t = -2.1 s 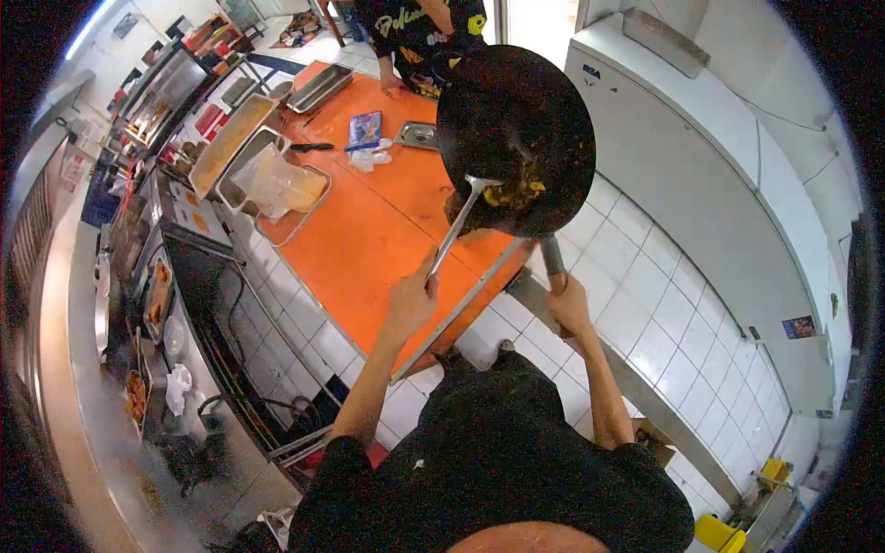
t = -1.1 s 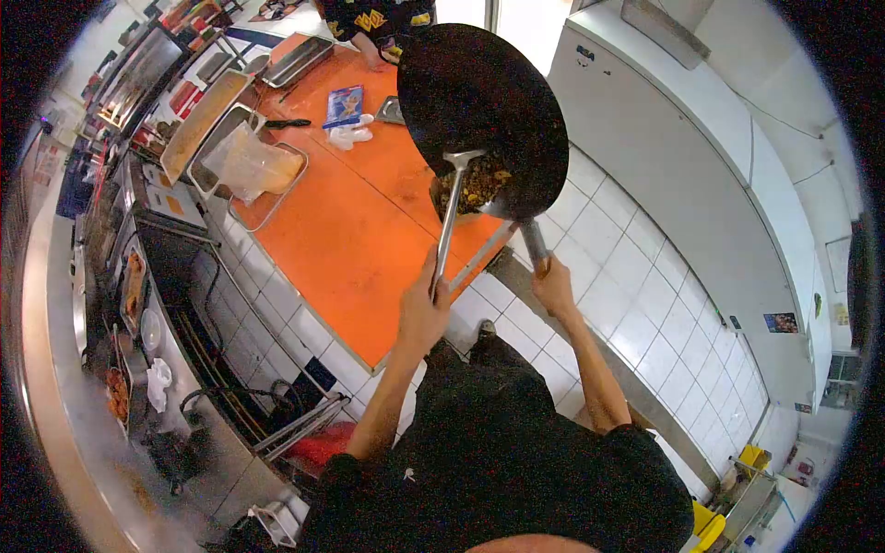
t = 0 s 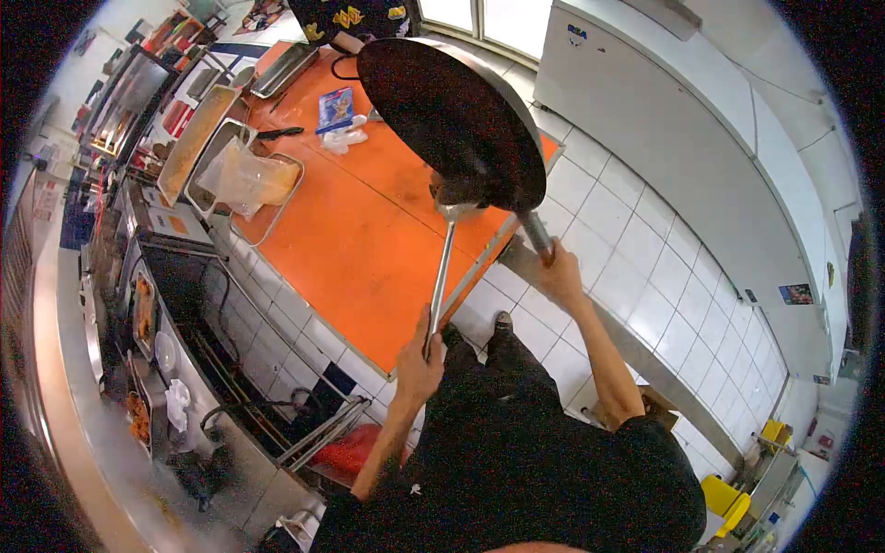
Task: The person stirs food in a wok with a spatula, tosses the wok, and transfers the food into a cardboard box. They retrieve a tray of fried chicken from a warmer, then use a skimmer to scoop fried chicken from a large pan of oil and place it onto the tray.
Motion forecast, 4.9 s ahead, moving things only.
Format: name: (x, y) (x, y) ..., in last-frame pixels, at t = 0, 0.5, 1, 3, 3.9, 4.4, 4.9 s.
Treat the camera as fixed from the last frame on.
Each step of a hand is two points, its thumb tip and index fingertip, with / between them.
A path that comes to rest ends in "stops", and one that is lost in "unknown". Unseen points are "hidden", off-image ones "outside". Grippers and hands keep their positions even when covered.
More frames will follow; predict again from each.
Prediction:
black wok: (452, 124) (478, 122) (427, 184) (372, 221) (387, 222) (387, 222) hidden
long metal spatula: (445, 263) (429, 245) (331, 284) (382, 327) (382, 327) hidden hidden
left hand: (438, 335)/(425, 306) (420, 335)/(415, 311) (314, 388)/(299, 356) (475, 504)/(478, 506) (278, 430)/(280, 423) (186, 365)/(192, 361) (170, 368)/(176, 362)
right hand: (541, 260)/(550, 243) (545, 259)/(552, 241) (472, 367)/(480, 362) (465, 351)/(467, 327) (268, 429)/(268, 419) (175, 314)/(176, 308) (144, 283)/(149, 280)

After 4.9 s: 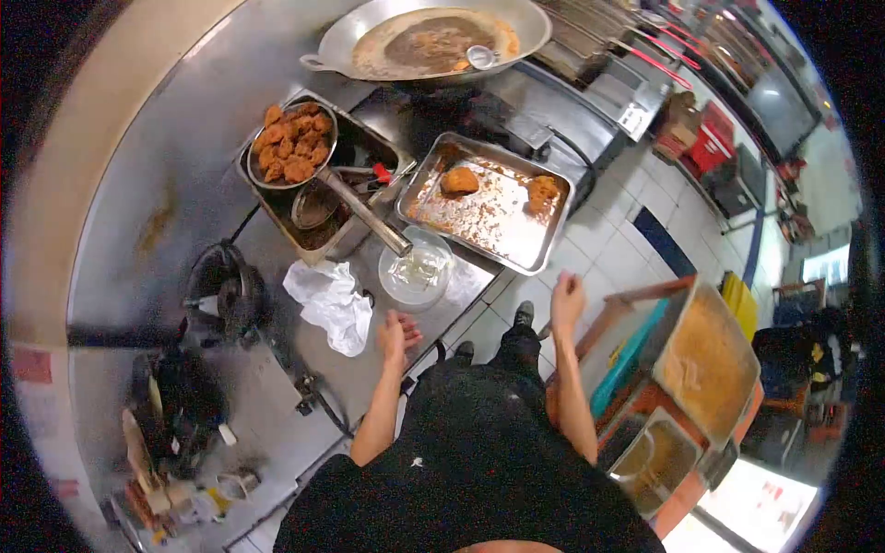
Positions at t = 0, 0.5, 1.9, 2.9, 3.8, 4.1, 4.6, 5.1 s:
rectangular steel tray: (485, 202) (491, 214) (478, 208) (491, 222) (501, 229) (477, 224) (475, 213) (473, 214)
large long-handled mesh skimmer: (293, 144) (293, 144) (293, 145) (381, 142) (435, 223) (417, 209) (436, 185) (445, 183)
large batch of fried chicken: (292, 142) (292, 142) (290, 141) (394, 131) (448, 225) (426, 216) (467, 206) (475, 219)
left hand: (395, 311)/(407, 318) (390, 326)/(398, 333) (365, 220)/(376, 217) (523, 428)/(510, 416) (503, 469)/(492, 456) (450, 451)/(436, 437) (435, 405)/(419, 390) (420, 387)/(409, 379)
right hand: (562, 276)/(565, 281) (547, 259)/(546, 266) (549, 218)/(544, 227) (556, 226)/(550, 236) (551, 238)/(547, 246) (526, 237)/(524, 245) (511, 239)/(506, 248) (507, 238)/(502, 251)

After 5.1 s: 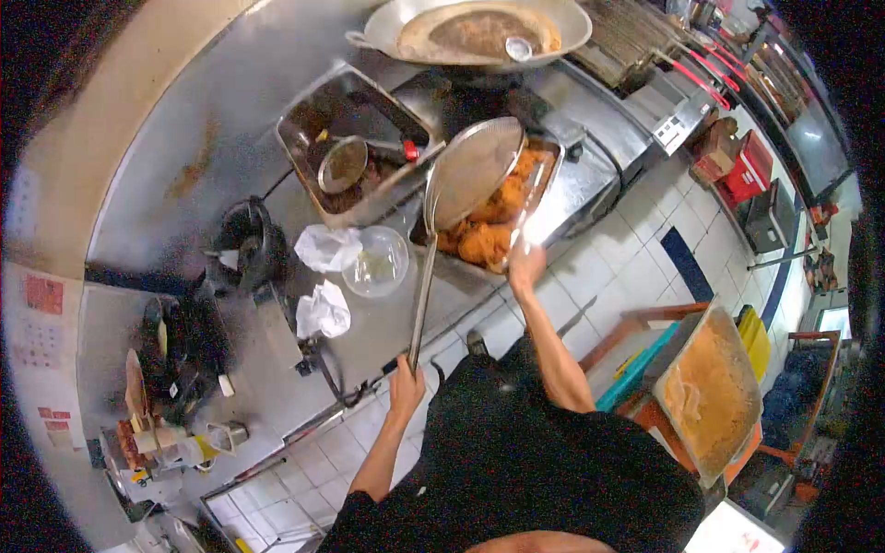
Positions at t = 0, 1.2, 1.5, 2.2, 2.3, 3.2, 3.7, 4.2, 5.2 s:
large long-handled mesh skimmer: (474, 173) (483, 149) (478, 142) (368, 4) outside outside (511, 19) (485, 15) (488, 14)
small fine-mesh strainer: (343, 165) (343, 165) (343, 165) (343, 165) (343, 165) (343, 165) (330, 153) (294, 74) (444, 5)
left hand: (418, 367)/(408, 357) (425, 351)/(417, 341) (428, 354)/(420, 346) (441, 278)/(456, 274) (463, 260)/(468, 255) (377, 207)/(394, 216) (383, 191)/(396, 185) (358, 144)/(362, 148) (430, 22)/(422, 30)
right hand: (525, 231)/(519, 244) (538, 239)/(533, 248) (543, 238)/(538, 251) (445, 279)/(443, 262) (444, 254)/(442, 231) (636, 46)/(642, 38) (625, 42)/(633, 51) (579, 46)/(590, 58) (564, 54)/(569, 60)

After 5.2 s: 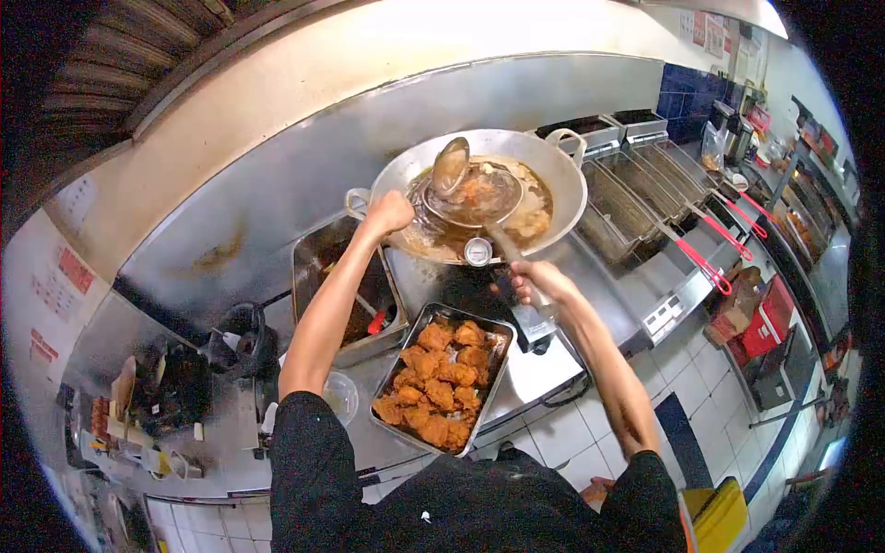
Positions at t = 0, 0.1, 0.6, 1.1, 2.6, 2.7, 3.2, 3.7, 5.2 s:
large long-handled mesh skimmer: (474, 194) (479, 188) (481, 172) (476, 174) (331, 259) (332, 258) (343, 256) stops
small fine-mesh strainer: (449, 167) (441, 159) (411, 138) (385, 192) (304, 317) (308, 313) (289, 298) (381, 156) (518, 181)
small batch of fried chicken: (470, 188) (469, 180) (476, 169) (457, 181) (334, 257) (336, 256) (344, 254) stops
left hand: (406, 207)/(400, 212) (404, 210)/(398, 216) (363, 221)/(371, 229) (367, 320)/(391, 331) (318, 406)/(335, 413) (318, 401)/(336, 408) (320, 396)/(333, 403) (356, 246)/(356, 245) (502, 197)/(504, 192)
right hand: (513, 269)/(515, 277) (515, 270)/(517, 279) (512, 299)/(514, 308) (504, 317)/(512, 321) (339, 363)/(347, 365) (341, 358)/(348, 366) (537, 352)/(543, 355) (549, 352)/(559, 341) (594, 444)/(593, 447)

